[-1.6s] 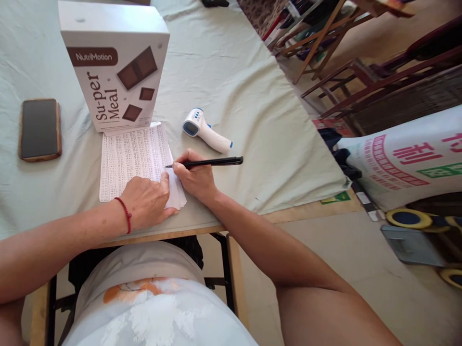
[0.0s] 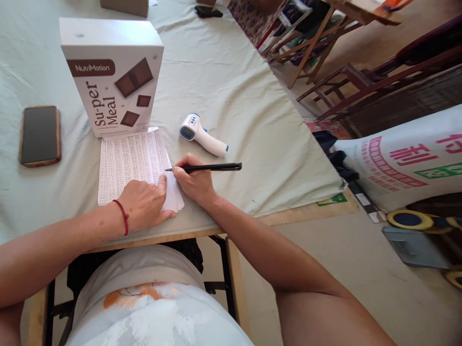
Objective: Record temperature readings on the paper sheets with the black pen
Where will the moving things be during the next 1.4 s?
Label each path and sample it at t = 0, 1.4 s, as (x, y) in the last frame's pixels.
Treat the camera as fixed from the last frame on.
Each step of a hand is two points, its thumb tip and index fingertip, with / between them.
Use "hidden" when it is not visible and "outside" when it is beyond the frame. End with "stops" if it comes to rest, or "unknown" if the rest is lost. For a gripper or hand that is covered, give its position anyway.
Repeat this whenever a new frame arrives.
black pen: (205, 168) (197, 174)
left hand: (172, 212)/(160, 175) (172, 211)/(167, 191)
right hand: (176, 168)/(178, 173) (186, 158)/(180, 155)

